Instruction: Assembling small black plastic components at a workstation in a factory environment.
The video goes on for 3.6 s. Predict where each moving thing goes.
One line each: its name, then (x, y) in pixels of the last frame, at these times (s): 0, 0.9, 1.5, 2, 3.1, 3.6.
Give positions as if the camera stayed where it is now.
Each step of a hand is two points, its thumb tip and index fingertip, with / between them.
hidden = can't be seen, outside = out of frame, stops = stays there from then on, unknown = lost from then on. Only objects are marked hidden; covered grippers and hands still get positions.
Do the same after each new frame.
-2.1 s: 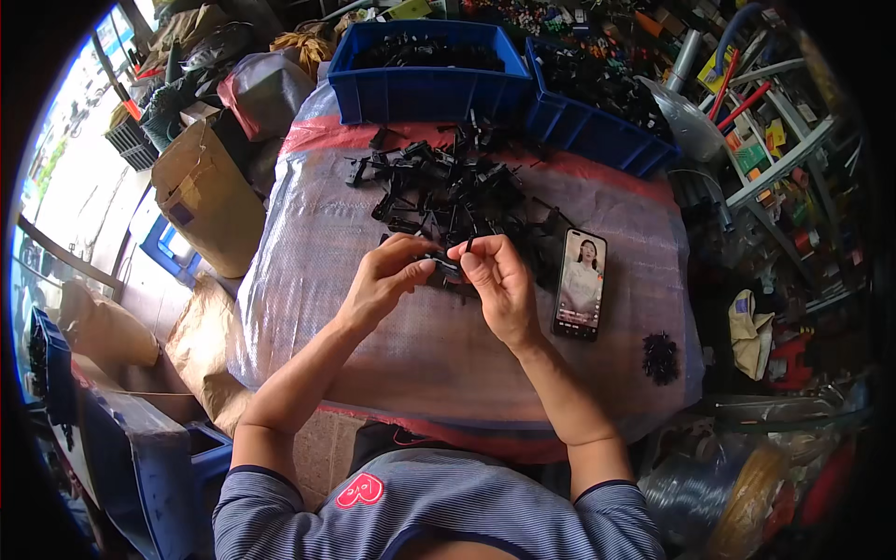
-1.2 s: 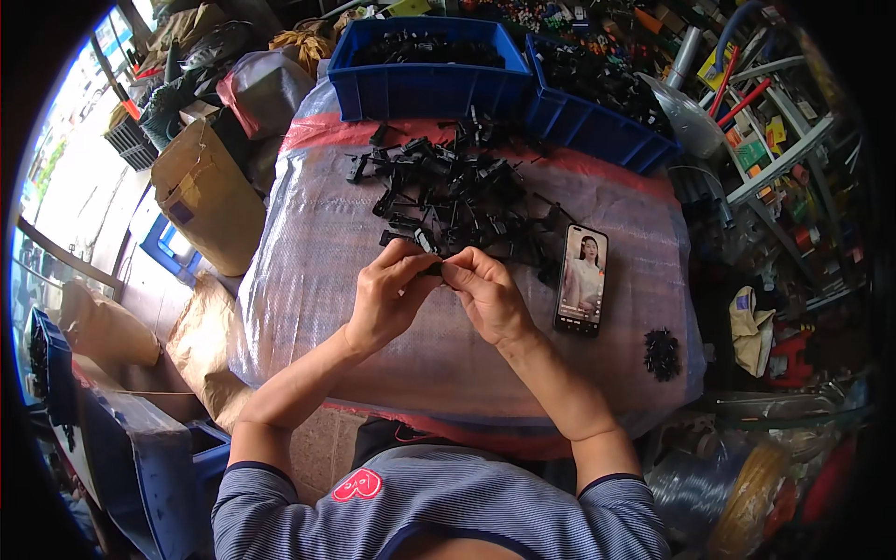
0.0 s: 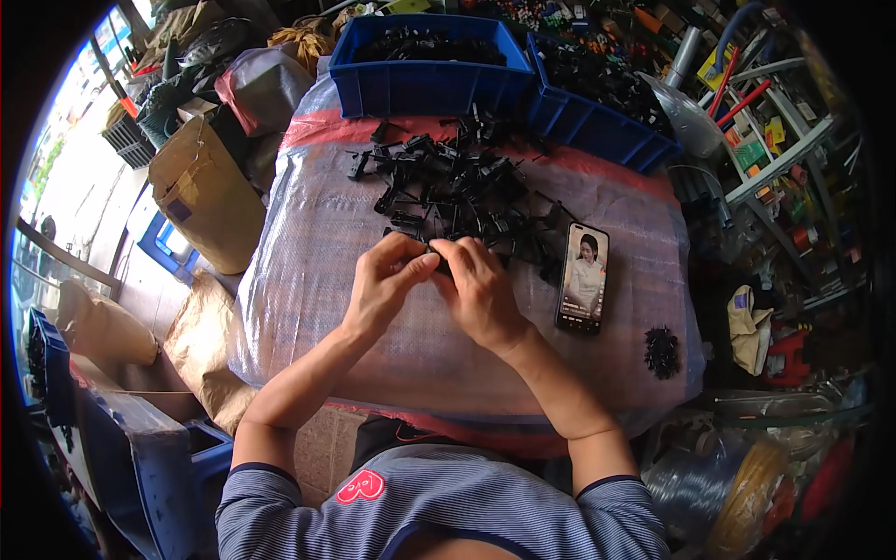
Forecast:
black plastic clip component: (438, 262) (397, 272) (391, 259) hidden hidden hidden
black plastic clip component: hidden (432, 250) (450, 256) (444, 272) (357, 241) (396, 240)
left hand: (432, 258)/(427, 260) (413, 237)/(420, 250) (432, 261)/(429, 254) (442, 282)/(438, 266) (376, 230)/(368, 227) (421, 246)/(417, 227)
right hand: (434, 276)/(440, 236) (456, 275)/(447, 265) (482, 246)/(478, 228) (461, 266)/(453, 264) (456, 270)/(453, 237) (441, 288)/(438, 263)

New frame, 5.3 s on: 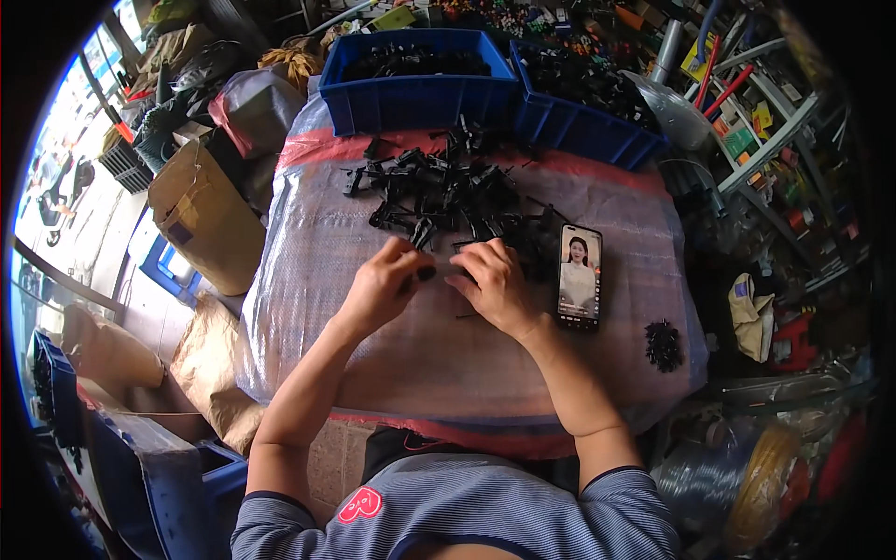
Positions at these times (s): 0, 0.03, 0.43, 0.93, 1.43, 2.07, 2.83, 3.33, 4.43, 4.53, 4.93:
black plastic clip component: (423, 272) (420, 264) (393, 265) (402, 279) (424, 298) (391, 277) hidden hidden hidden hidden hidden
black plastic clip component: (421, 234) (421, 234) (437, 262) (445, 278) (469, 284) (431, 273) (441, 283) (441, 280) (426, 267) (387, 259) (407, 273)
black plastic clip component: hidden hidden (461, 315) (461, 315) (461, 315) (461, 315) (461, 315) (461, 315) (461, 315) (460, 325) (451, 273)
left hand: (412, 287)/(430, 267) (413, 281)/(424, 258) (427, 281)/(429, 253) (434, 291)/(438, 263) (464, 304)/(457, 285) (429, 271)/(428, 264) (439, 291)/(437, 274) (430, 281)/(425, 270) (410, 256)/(404, 261) (374, 238)/(370, 243) (435, 274)/(438, 264)
right hand: (454, 277)/(456, 260) (453, 275)/(456, 255) (467, 254)/(464, 239) (466, 254)/(459, 234) (470, 250)/(485, 233) (441, 276)/(441, 267) (454, 276)/(451, 273) (453, 286)/(446, 271) (444, 312)/(446, 277) (448, 331)/(446, 303) (474, 258)/(466, 251)

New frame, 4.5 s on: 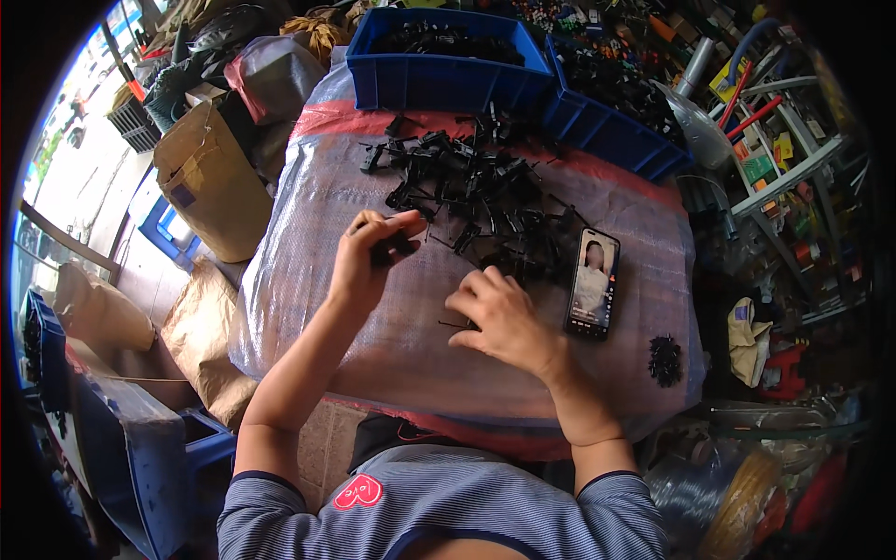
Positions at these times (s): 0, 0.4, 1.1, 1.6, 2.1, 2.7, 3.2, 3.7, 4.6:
black plastic clip component: (400, 244) (419, 261) (411, 257) (417, 275) hidden hidden hidden hidden hidden
black plastic clip component: (473, 322) (473, 268) (465, 265) (455, 267) (457, 280) (463, 285) (433, 239) (420, 25) hidden
left hand: (391, 221)/(386, 225) (452, 265)/(455, 255) (448, 261)/(442, 248) (459, 280)/(449, 267) (459, 287)/(452, 272) (456, 272)/(449, 275) (412, 236)/(408, 233) outside/(402, 8) (407, 189)/(407, 168)
right hand: (457, 325)/(458, 296) (494, 254)/(487, 245) (488, 256)/(488, 225) (469, 275)/(465, 258) (475, 276)/(467, 268) (461, 289)/(460, 254) (444, 294)/(454, 239) (442, 316)/(436, 284) (470, 270)/(465, 260)

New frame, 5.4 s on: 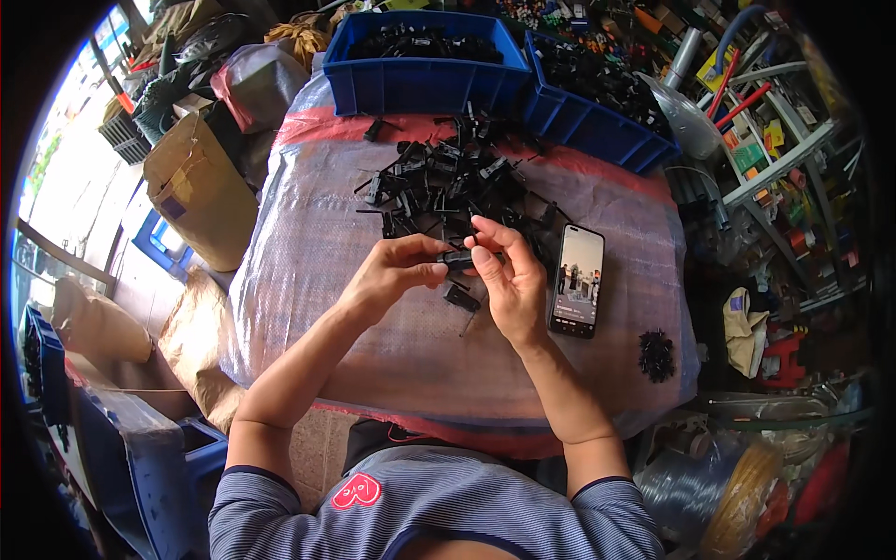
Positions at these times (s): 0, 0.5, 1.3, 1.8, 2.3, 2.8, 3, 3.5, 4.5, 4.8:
black plastic clip component: (458, 259) (454, 257) (436, 259) (457, 275) (417, 274) (378, 273) hidden hidden hidden hidden
black plastic clip component: (462, 298) (462, 298) (462, 298) (462, 298) (462, 298) (463, 279) (451, 275) (454, 268) (442, 268) (441, 281)
left hand: (443, 267)/(446, 253) (444, 270)/(445, 255) (422, 242)/(422, 245) (446, 270)/(439, 264) (414, 240)/(408, 237) (405, 239)/(413, 230) (444, 266)/(442, 266) (443, 263)/(441, 258) (449, 281)/(443, 262) (449, 288)/(444, 271)
right hand: (473, 252)/(475, 225) (468, 256)/(469, 245) (434, 296)/(441, 239) (447, 279)/(451, 250) (462, 265)/(460, 225) (464, 295)/(462, 274) (457, 286)/(453, 262) (473, 252)/(483, 226) (466, 264)/(467, 262) (465, 271)/(466, 267)

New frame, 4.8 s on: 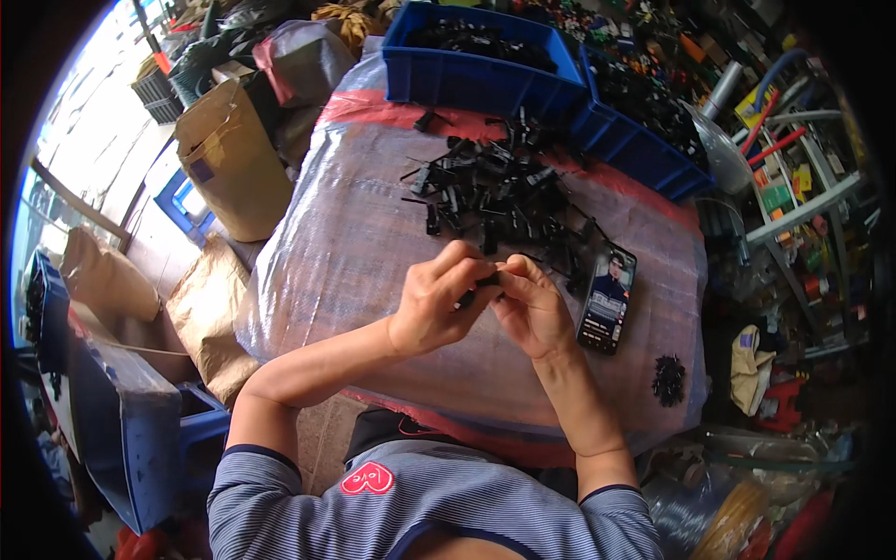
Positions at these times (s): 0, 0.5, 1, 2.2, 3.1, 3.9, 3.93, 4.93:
black plastic clip component: hidden hidden hidden (464, 264) (479, 253) (479, 263) (479, 263) (418, 224)
left hand: (490, 286)/(489, 269) (483, 274)/(476, 255) (479, 277)/(480, 256) (451, 223)/(443, 219) (484, 266)/(475, 250) (474, 243)/(469, 252) (475, 244)/(469, 253) (420, 189)/(419, 201)
right hand: (506, 272)/(507, 268) (507, 266)/(503, 262) (505, 260)/(496, 258) (458, 275)/(469, 240) (500, 258)/(495, 248) (478, 294)/(487, 243) (476, 293)/(485, 244) (514, 260)/(519, 234)

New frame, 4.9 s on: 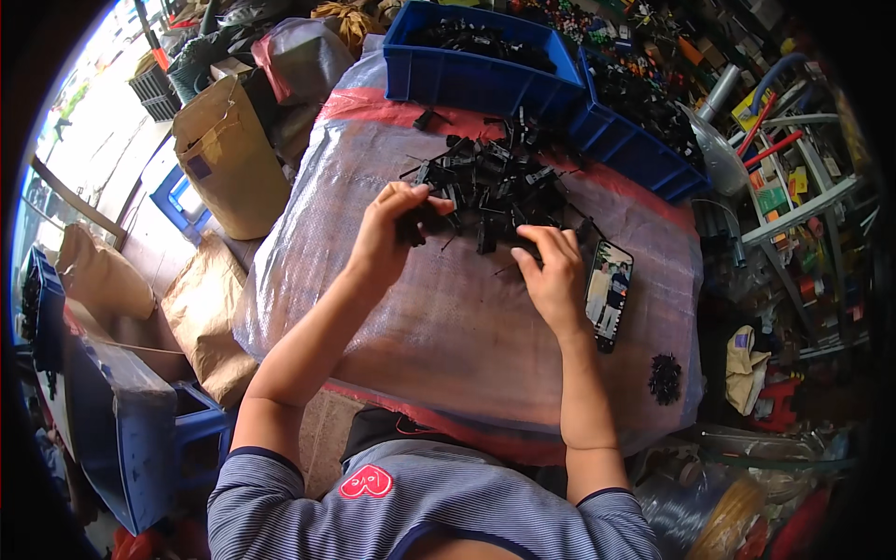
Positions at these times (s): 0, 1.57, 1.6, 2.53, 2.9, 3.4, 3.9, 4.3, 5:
black plastic clip component: (529, 248) (475, 263) (476, 264) (486, 275) (485, 272) (425, 152) hidden hidden hidden
black plastic clip component: hidden hidden hidden hidden hidden (528, 272) (505, 275) (483, 248) (482, 267)
left hand: (420, 187)/(418, 199) (480, 273)/(475, 256) (480, 274)/(477, 256) (482, 262)/(477, 262) (485, 274)/(474, 263) (414, 138)/(406, 141) (513, 26)/(513, 16) (469, 240)/(475, 241) (479, 276)/(478, 257)
right hand: (511, 258)/(517, 233) (496, 259)/(492, 251) (499, 260)/(496, 254) (482, 278)/(486, 245) (480, 272)/(484, 250) (524, 288)/(526, 261) (507, 283)/(500, 262) (504, 260)/(501, 233) (500, 262)/(491, 260)

